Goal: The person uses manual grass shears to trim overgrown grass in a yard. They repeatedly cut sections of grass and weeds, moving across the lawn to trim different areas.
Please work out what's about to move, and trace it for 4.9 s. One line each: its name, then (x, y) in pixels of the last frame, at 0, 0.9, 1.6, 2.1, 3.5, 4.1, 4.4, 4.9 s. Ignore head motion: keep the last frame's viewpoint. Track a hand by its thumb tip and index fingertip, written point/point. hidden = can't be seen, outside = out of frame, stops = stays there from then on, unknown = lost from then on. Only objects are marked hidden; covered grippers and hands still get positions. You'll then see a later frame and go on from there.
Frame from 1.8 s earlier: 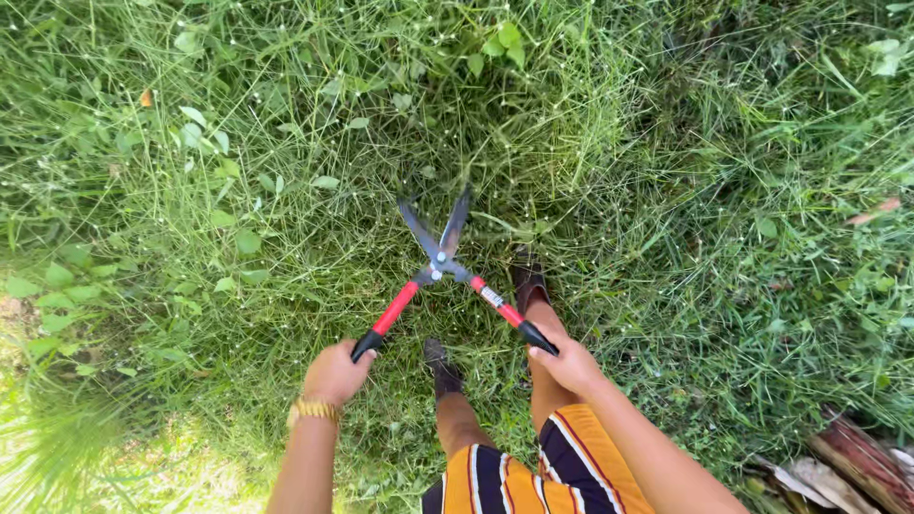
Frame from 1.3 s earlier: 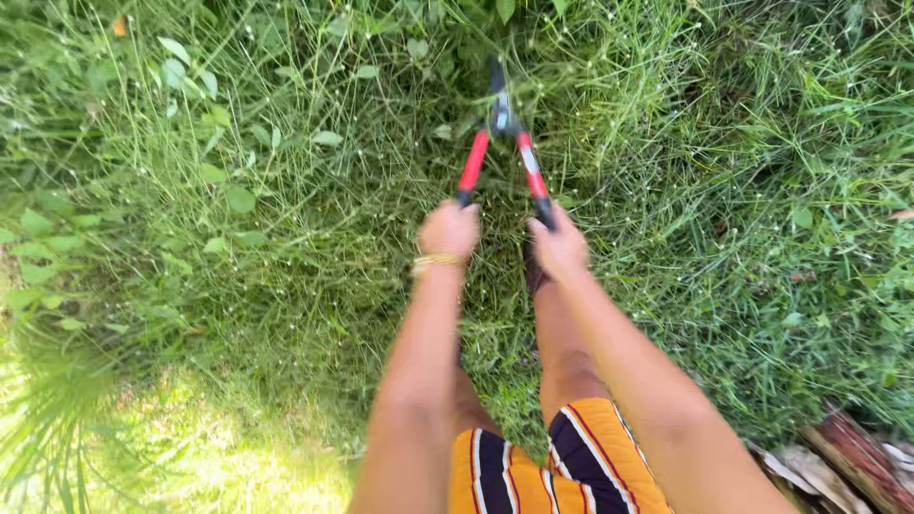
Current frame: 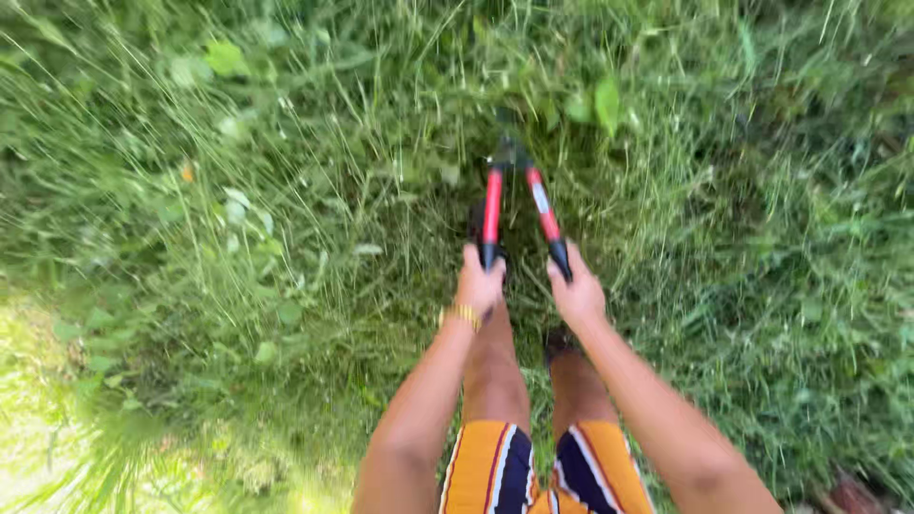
red-handled grass shears: (510, 164) (551, 220) (573, 171) (587, 159) (777, 340) (551, 274) (583, 301) (639, 230)
left hand: (501, 252)/(479, 238) (489, 346)/(466, 327) (512, 224)/(497, 212) (477, 217)/(469, 211) (688, 369)/(682, 353) (510, 370)/(485, 358) (506, 356)/(497, 328) (551, 272)/(542, 254)
right hand: (549, 264)/(567, 236) (556, 384)/(578, 356) (564, 278)/(580, 266) (640, 283)/(657, 259) (661, 413)/(674, 407) (557, 383)/(572, 358) (594, 414)/(605, 393) (620, 334)/(635, 320)

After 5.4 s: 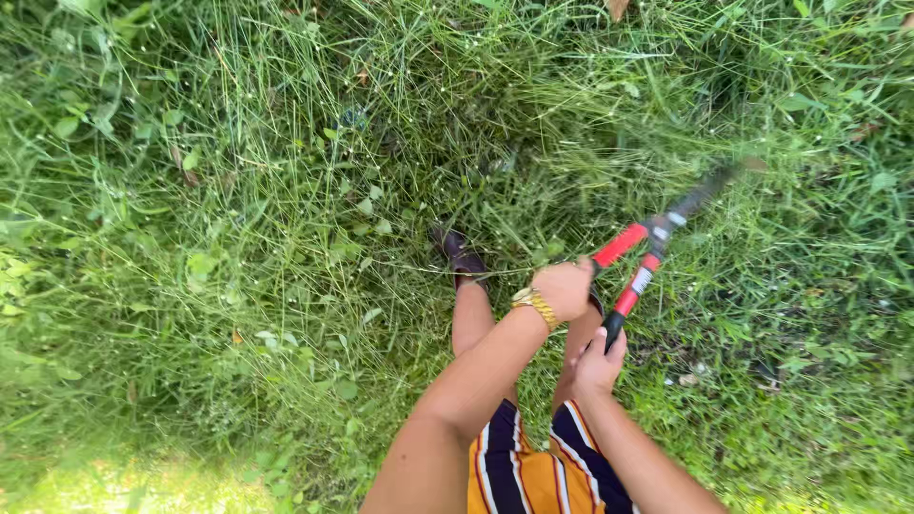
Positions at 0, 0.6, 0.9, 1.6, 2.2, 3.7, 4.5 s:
red-handled grass shears: (658, 233) (473, 237) (532, 232) (548, 193) (704, 240) (93, 158) (128, 121)
left hand: (579, 287)/(577, 264) (428, 319)/(421, 299) (474, 266)/(462, 264) (474, 260)/(470, 242) (622, 281)/(622, 265) (137, 223)/(149, 234) (184, 257)/(197, 252)
right hand: (600, 327)/(607, 319) (515, 343)/(519, 324) (562, 325)/(568, 310) (591, 293)/(596, 271) (626, 322)/(631, 317) (175, 123)/(191, 106) (196, 14)/outside

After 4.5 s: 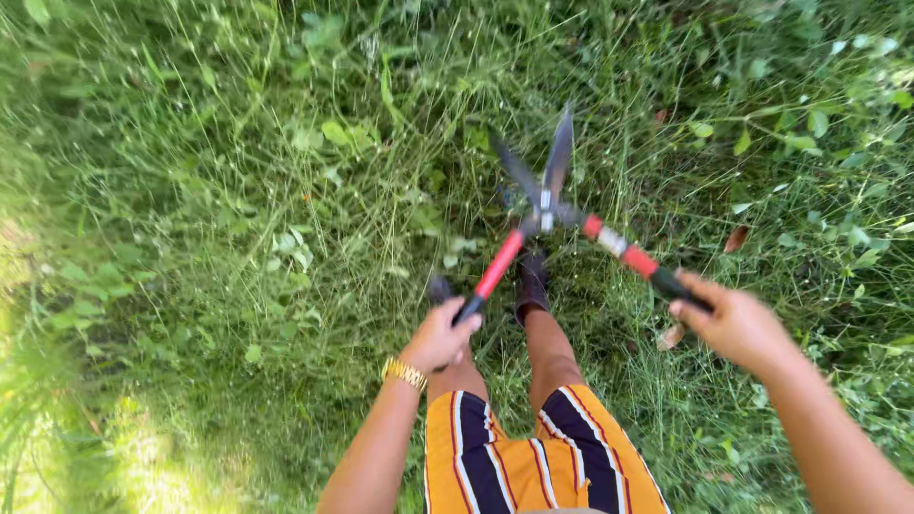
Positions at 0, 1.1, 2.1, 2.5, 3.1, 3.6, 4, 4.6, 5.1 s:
red-handled grass shears: (547, 220) (454, 227) (328, 123) (195, 168) (389, 203) (364, 152) (359, 175) (326, 151) (350, 135)
left hand: (477, 318)/(474, 310) (425, 315)/(425, 303) (318, 215)/(323, 211) (221, 206)/(219, 195) (372, 293)/(372, 280) (358, 222)/(356, 214) (361, 261)/(357, 246) (352, 232)/(342, 223) (347, 188)/(344, 182)
right hand: (670, 308)/(677, 271) (539, 272)/(545, 247) (411, 144)/(421, 125) (304, 124)/(312, 102) (484, 230)/(490, 204) (436, 181)/(442, 158) (431, 213)/(437, 186) (386, 206)/(391, 182) (398, 171)/(410, 150)

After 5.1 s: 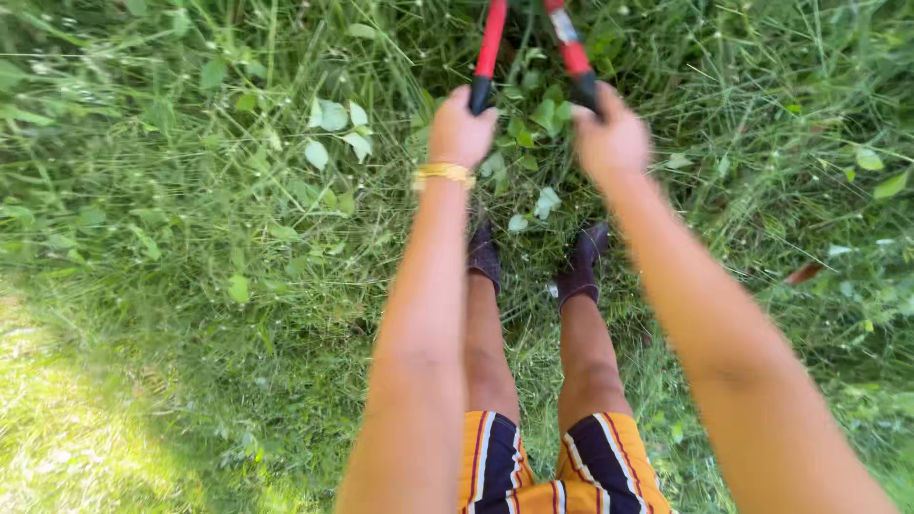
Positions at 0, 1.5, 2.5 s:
red-handled grass shears: (526, 21) (443, 357) (496, 259)
left hand: (490, 114)/(480, 98) (497, 463)/(482, 449) (475, 354)/(467, 336)
right hand: (582, 114)/(606, 83) (576, 433)/(568, 386) (598, 317)/(605, 284)

